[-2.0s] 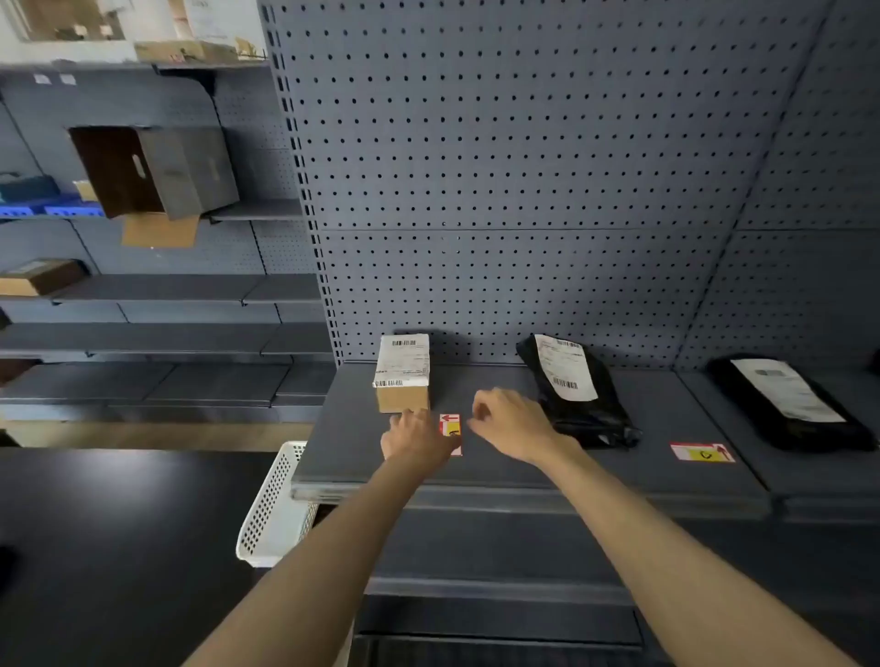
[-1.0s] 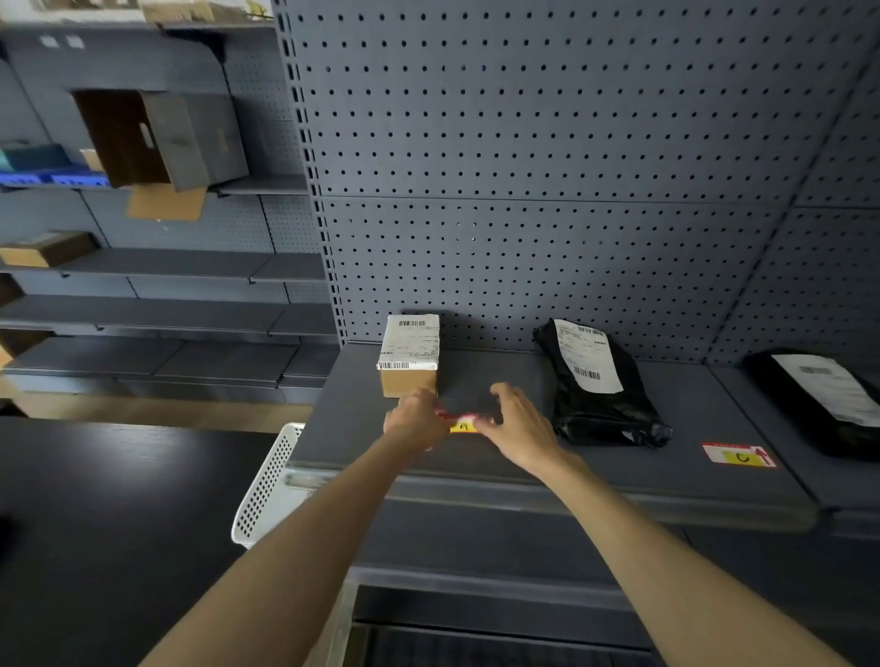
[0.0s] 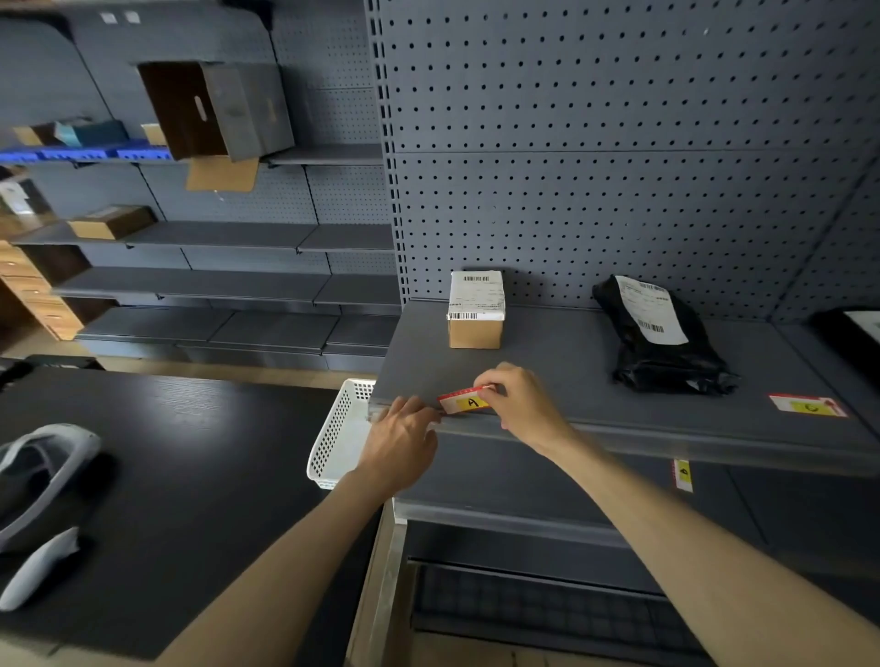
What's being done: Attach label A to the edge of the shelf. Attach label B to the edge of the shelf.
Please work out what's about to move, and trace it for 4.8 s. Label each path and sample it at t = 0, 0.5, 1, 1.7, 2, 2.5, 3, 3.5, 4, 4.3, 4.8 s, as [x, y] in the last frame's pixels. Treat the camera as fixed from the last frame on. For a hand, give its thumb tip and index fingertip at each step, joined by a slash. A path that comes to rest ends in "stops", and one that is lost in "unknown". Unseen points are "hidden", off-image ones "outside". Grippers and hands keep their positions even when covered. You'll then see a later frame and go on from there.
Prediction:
red and yellow label A: [467, 400] [457, 416] stops
red and yellow label B: [682, 474] [682, 474] [682, 474] [682, 474] [682, 474] [685, 469] [727, 517] [751, 462] [708, 425] [699, 433] [685, 440]
left hand: [432, 427]/[442, 413] [427, 430]/[442, 413] [526, 385]/[521, 376] [823, 517]/[820, 526] [745, 506]/[712, 494] [711, 484]/[663, 460] [713, 524]/[724, 521] [725, 469]/[721, 452] [676, 457]/[678, 428] [671, 459]/[676, 436] [676, 452]/[676, 431]
right hand: [482, 385]/[473, 391] [470, 395]/[467, 394] [616, 387]/[625, 384] [831, 502]/[869, 524] [777, 511]/[785, 517] [740, 498]/[746, 501] [753, 520]/[747, 509] [804, 473]/[799, 472] [747, 415]/[732, 418] [728, 416]/[716, 423] [719, 417]/[705, 416]

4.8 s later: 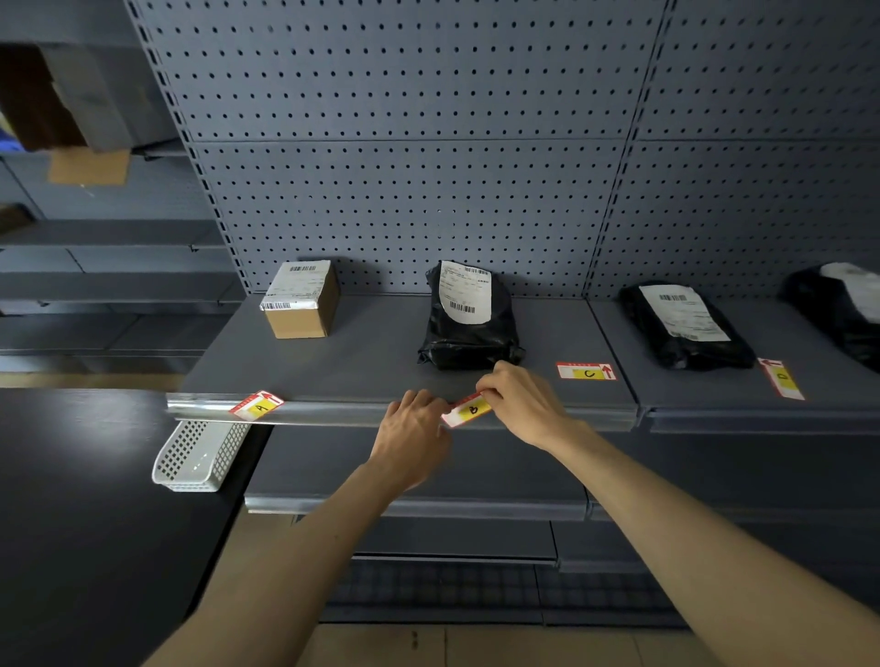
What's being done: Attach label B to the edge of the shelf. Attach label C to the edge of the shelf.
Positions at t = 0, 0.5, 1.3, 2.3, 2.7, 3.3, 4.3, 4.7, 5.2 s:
red and yellow label C: [586, 371] [579, 371] [585, 366] [745, 396] [736, 401] [739, 398] [735, 405] stops
left hand: [445, 421]/[452, 402] [543, 364]/[542, 349] [590, 362]/[588, 358] [719, 433]/[711, 413] [721, 433]/[716, 408] [722, 452]/[708, 433] [726, 441]/[717, 416] [728, 429]/[717, 414] [821, 374]/[785, 367]
right hand: [484, 386]/[479, 387] [594, 365]/[597, 359] [615, 359]/[612, 351] [790, 390]/[779, 392] [773, 395]/[766, 396] [778, 392]/[769, 392] [767, 393]/[757, 400] [764, 402]/[756, 394] [856, 372]/[856, 373]

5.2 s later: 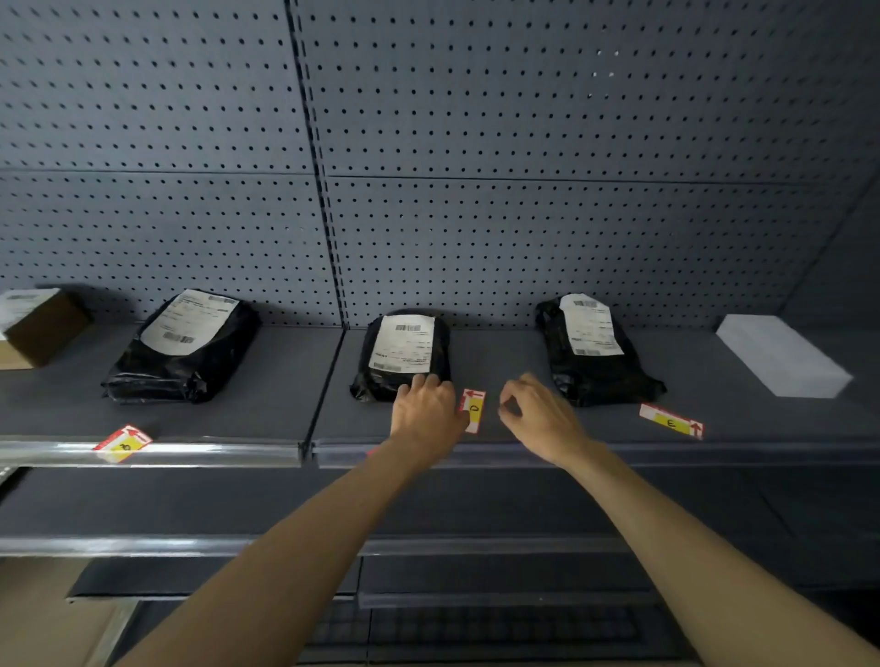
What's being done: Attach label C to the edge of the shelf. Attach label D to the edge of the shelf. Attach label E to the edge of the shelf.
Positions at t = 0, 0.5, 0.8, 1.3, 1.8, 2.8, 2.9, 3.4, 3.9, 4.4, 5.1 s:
red and yellow label D: [472, 410] [483, 401] [514, 400] [634, 421] [665, 432] [642, 444] stops
red and yellow label E: [671, 421] [671, 421] [671, 421] [671, 421] [671, 421] [671, 421] [671, 421] [673, 422] [678, 424] [774, 402] outside
left hand: [463, 408]/[445, 401] [474, 414]/[451, 393] [503, 402]/[504, 398] [619, 424]/[623, 417] [619, 457]/[620, 441] [620, 460]/[620, 439] [629, 449]/[623, 440] [680, 395]/[677, 385] [681, 404]/[682, 390] [771, 390]/[765, 391] [854, 448]/[847, 433]
right hand: [501, 406]/[505, 406] [512, 400]/[516, 397] [533, 395]/[533, 375] [656, 409]/[650, 412] [694, 421]/[684, 422] [656, 428]/[648, 420] [671, 417]/[669, 411] [686, 433]/[697, 417] [691, 431]/[688, 415] [805, 397]/[798, 395] outside

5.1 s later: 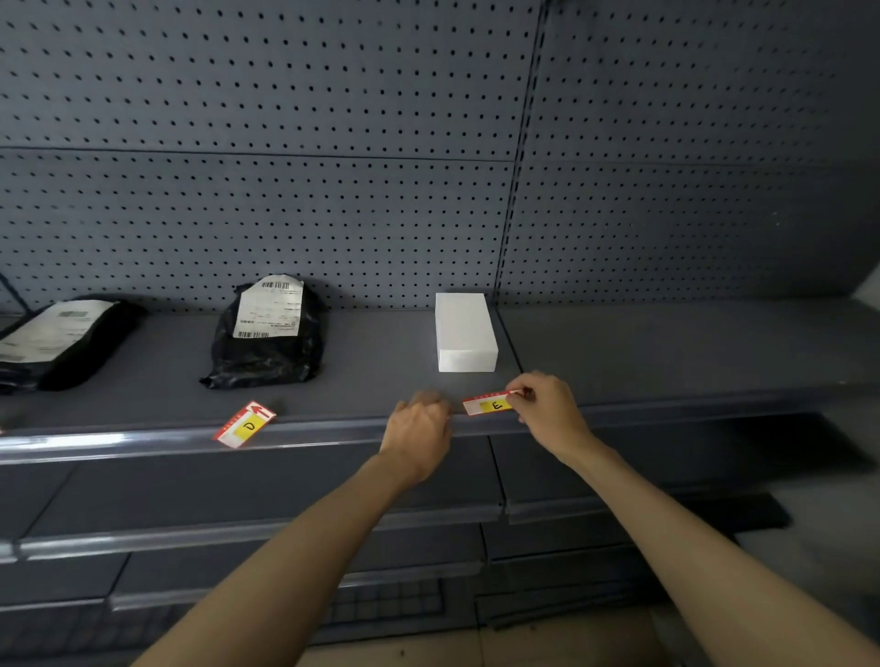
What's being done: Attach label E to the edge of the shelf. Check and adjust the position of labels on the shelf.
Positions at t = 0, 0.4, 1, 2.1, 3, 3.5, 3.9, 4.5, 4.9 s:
left hand: [444, 419]/[454, 404] [455, 433]/[458, 410] [453, 434]/[454, 415] outside outside outside outside outside outside
right hand: [512, 396]/[507, 395] [509, 393]/[505, 395] [498, 406]/[494, 396] outside outside outside outside outside outside

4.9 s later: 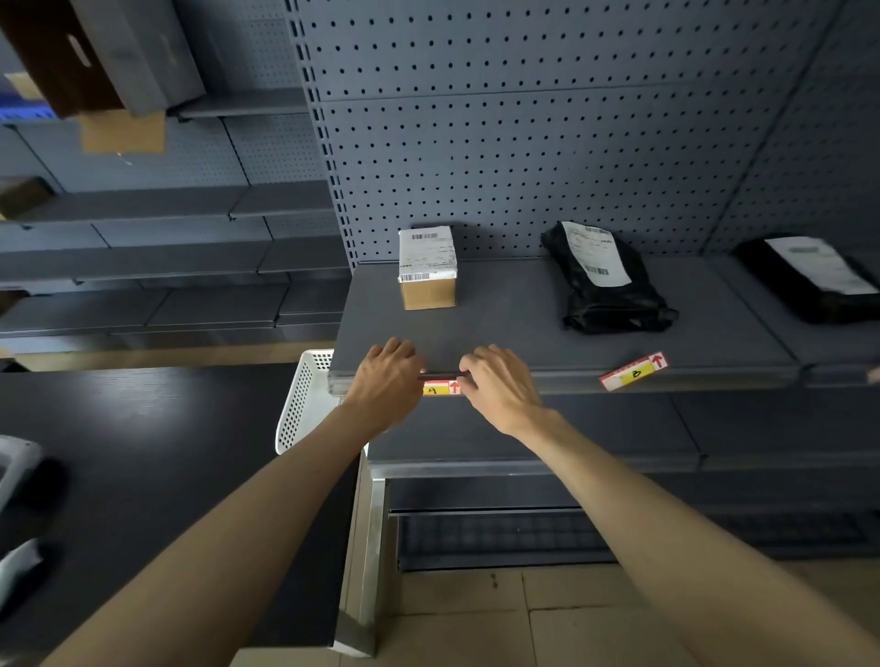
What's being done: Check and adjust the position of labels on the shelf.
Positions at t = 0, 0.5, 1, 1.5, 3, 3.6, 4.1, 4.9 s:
left hand: [418, 372]/[422, 365] [572, 361]/[567, 356] [609, 369]/[601, 366] [594, 387]/[608, 379] outside outside outside outside
right hand: [467, 371]/[468, 368] [620, 358]/[621, 351] [662, 357]/[663, 360] [676, 371]/[669, 375] outside outside outside outside

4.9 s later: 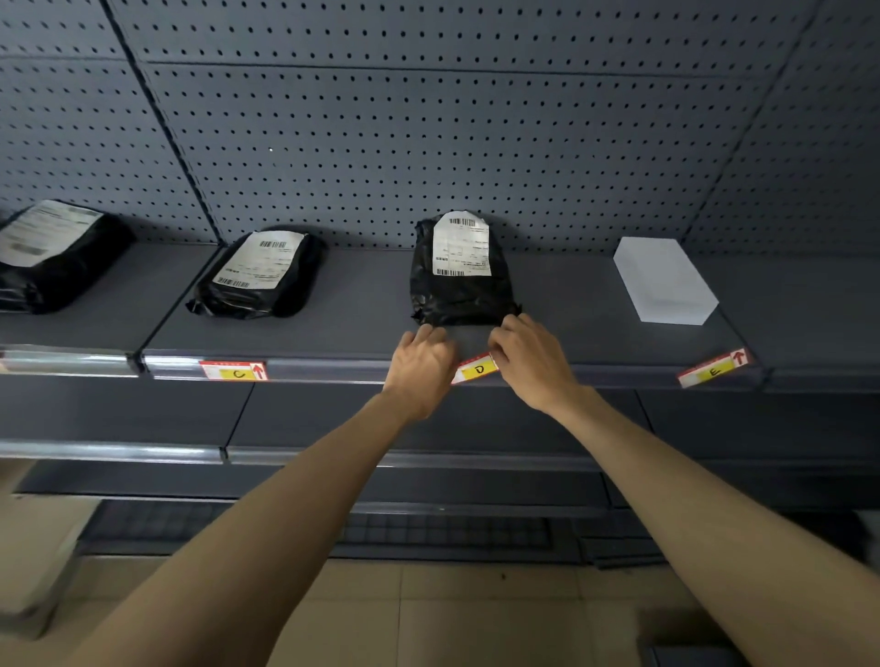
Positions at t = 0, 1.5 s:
red and yellow label D: [474, 369] [511, 378]
left hand: [450, 359]/[448, 358] [701, 352]/[687, 355]
right hand: [494, 344]/[494, 346] [753, 351]/[753, 344]

